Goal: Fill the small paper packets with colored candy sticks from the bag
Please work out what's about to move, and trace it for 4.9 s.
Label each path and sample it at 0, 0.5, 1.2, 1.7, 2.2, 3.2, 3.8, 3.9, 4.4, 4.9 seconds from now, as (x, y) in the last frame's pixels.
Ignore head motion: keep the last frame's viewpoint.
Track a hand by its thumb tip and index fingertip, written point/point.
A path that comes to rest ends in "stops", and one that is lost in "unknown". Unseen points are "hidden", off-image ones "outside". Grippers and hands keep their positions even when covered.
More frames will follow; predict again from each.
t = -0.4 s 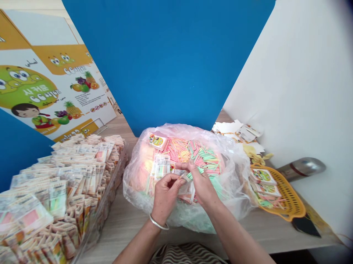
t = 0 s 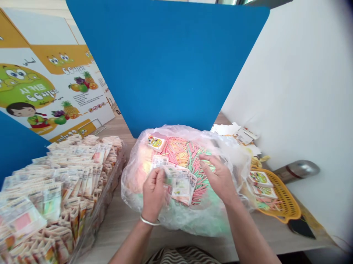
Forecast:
small printed candy packet: (172, 178) (164, 166) (165, 165) (165, 165) (165, 165) (165, 165) (165, 165) (165, 165) (165, 165) hidden
small printed candy packet: (183, 186) (183, 186) (183, 186) (183, 183) (184, 181) (190, 189) (189, 191) (189, 188) (181, 178) (162, 168)
bunch of green candy sticks: hidden hidden (212, 156) (207, 175) (208, 168) (199, 173) (195, 178) (200, 173) (180, 180) hidden
left hand: (163, 170)/(167, 174) (158, 158)/(156, 153) (160, 162)/(158, 155) (190, 172)/(193, 167) (181, 181)/(181, 180) (194, 188)/(188, 190) (192, 187)/(190, 187) (192, 186)/(191, 188) (174, 173)/(180, 171) (156, 158)/(159, 152)
right hand: (202, 162)/(196, 157) (210, 163)/(205, 156) (211, 156)/(206, 156) (201, 165)/(195, 173) (199, 164)/(197, 169) (204, 154)/(188, 162) (194, 159)/(180, 168) (190, 162)/(177, 170) (203, 165)/(199, 156) (210, 161)/(204, 155)

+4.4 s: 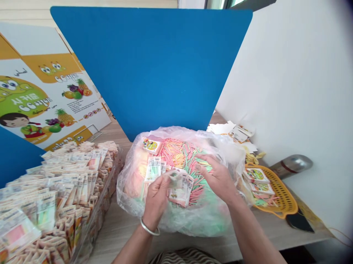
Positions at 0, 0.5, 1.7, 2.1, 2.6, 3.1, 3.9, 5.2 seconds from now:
small printed candy packet: (175, 180) (158, 171) (153, 171) (153, 171) (153, 171) (153, 171) (153, 171) hidden
small printed candy packet: hidden (178, 186) (181, 183) (182, 184) (181, 184) (183, 183) (185, 206) (154, 169)
bunch of green and yellow candy sticks: hidden hidden (208, 167) (203, 155) (197, 161) (200, 176) (192, 192) hidden
left hand: (168, 176)/(175, 173) (152, 161)/(154, 156) (179, 187)/(176, 175) (180, 184)/(182, 184) (177, 180)/(178, 178) (182, 182)/(176, 163) (188, 202)/(181, 204) (151, 160)/(154, 157)
right hand: (197, 166)/(193, 158) (206, 161)/(200, 156) (198, 161)/(196, 168) (199, 154)/(198, 156) (198, 163)/(197, 161) (189, 172)/(191, 178) (198, 170)/(179, 173) (206, 163)/(201, 157)

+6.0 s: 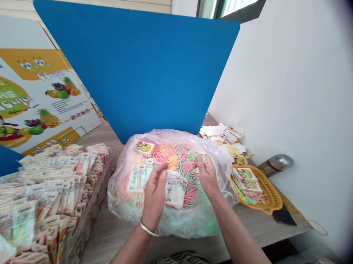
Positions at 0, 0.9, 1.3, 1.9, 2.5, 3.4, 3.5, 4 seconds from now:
small printed candy packet: (175, 190) (175, 190) (177, 187) (178, 184) (180, 182) (152, 172) (152, 170) (154, 169)
bunch of mixed-color candy sticks: (204, 159) (200, 174) (193, 176) (201, 174) (188, 175) hidden hidden hidden
left hand: (165, 171)/(167, 165) (179, 169)/(181, 170) (174, 185)/(169, 183) (176, 179)/(176, 184) (182, 181)/(183, 188) (146, 164)/(148, 164) (148, 161)/(150, 160) (150, 162)/(150, 157)
right hand: (198, 158)/(195, 162) (191, 165)/(180, 160) (183, 173)/(182, 174) (191, 168)/(185, 168) (186, 161)/(173, 168) (203, 170)/(198, 163) (202, 169)/(198, 163) (204, 167)/(199, 162)

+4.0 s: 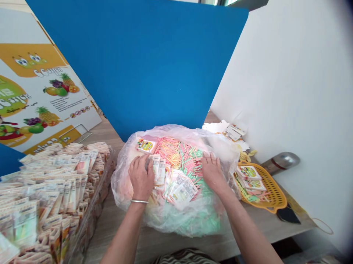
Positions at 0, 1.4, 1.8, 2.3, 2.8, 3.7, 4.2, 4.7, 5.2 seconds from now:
small printed candy packet: (182, 188) hidden (179, 184) (182, 188) (185, 191) (154, 167) stops
bunch of pink and green candy sticks: hidden (205, 175) (211, 173) (207, 177) (193, 178) hidden hidden hidden hidden
bunch of pink candy sticks: hidden hidden hidden hidden hidden hidden (209, 159) (201, 178) (209, 174)
left hand: (151, 161)/(151, 156) (186, 177)/(188, 171) (181, 179)/(180, 183) (183, 181)/(177, 191) (188, 184)/(182, 189) (151, 158)/(149, 152) (158, 164)/(159, 156) (182, 165)/(199, 168) (181, 182)/(179, 184)
right hand: (206, 165)/(201, 160) (195, 165)/(187, 167) (199, 166)/(196, 170) (197, 170)/(191, 176) (192, 160)/(179, 167) (207, 166)/(202, 159) (208, 159)/(205, 160) (192, 169)/(190, 179) (198, 166)/(195, 171)

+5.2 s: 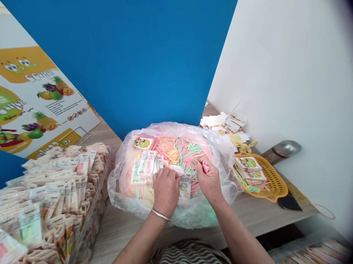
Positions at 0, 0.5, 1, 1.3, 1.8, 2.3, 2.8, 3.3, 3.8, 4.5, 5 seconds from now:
small printed candy packet: (181, 182) (184, 181) (186, 181) (186, 183) (155, 166) (152, 164) (149, 164) (145, 164) stops
bunch of pink candy sticks: (205, 167) (200, 172) (200, 170) (192, 171) (154, 169) hidden hidden hidden hidden hidden hidden
bunch of pink candy sticks: hidden hidden hidden hidden hidden hidden (206, 153) (199, 167) (203, 168) (203, 161) (207, 162)
left hand: (180, 177)/(177, 179) (185, 178)/(182, 177) (190, 182)/(180, 186) (189, 180)/(183, 187) (149, 158)/(152, 158) (147, 154)/(144, 149) (162, 162)/(160, 154) (181, 161)/(188, 160) (186, 169)/(192, 166) (179, 183)/(179, 170) (186, 174)/(187, 164)
right hand: (194, 161)/(192, 166) (189, 172)/(192, 179) (200, 154)/(186, 157) (185, 160)/(175, 165) (203, 162)/(201, 157) (207, 160)/(203, 154) (205, 156)/(202, 155) (187, 161)/(192, 173) (196, 158)/(189, 165) (203, 162)/(204, 161) (200, 158)/(202, 169)

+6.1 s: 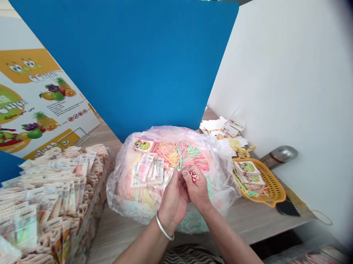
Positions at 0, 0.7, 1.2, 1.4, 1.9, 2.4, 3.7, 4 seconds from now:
small printed candy packet: hidden (181, 183) (181, 183) (184, 187) (184, 185) (167, 178) (142, 167) (142, 167)
bunch of pink candy sticks: (194, 176) (202, 174) (203, 175) (200, 172) (188, 175) (167, 182) hidden hidden
bunch of green candy sticks: hidden hidden hidden hidden hidden hidden (202, 161) (193, 169)
left hand: (179, 167)/(191, 168) (176, 179)/(177, 181) (184, 183)/(176, 190) (187, 186)/(180, 189) (185, 181)/(188, 189) (164, 172)/(170, 175) (177, 170)/(180, 165) (190, 164)/(192, 168)
right hand: (184, 171)/(184, 177) (188, 171)/(188, 168) (191, 170)/(189, 177) (202, 157)/(188, 162) (185, 164)/(174, 169) (203, 160)/(194, 158) (197, 163)/(195, 167) (191, 170)/(188, 177)

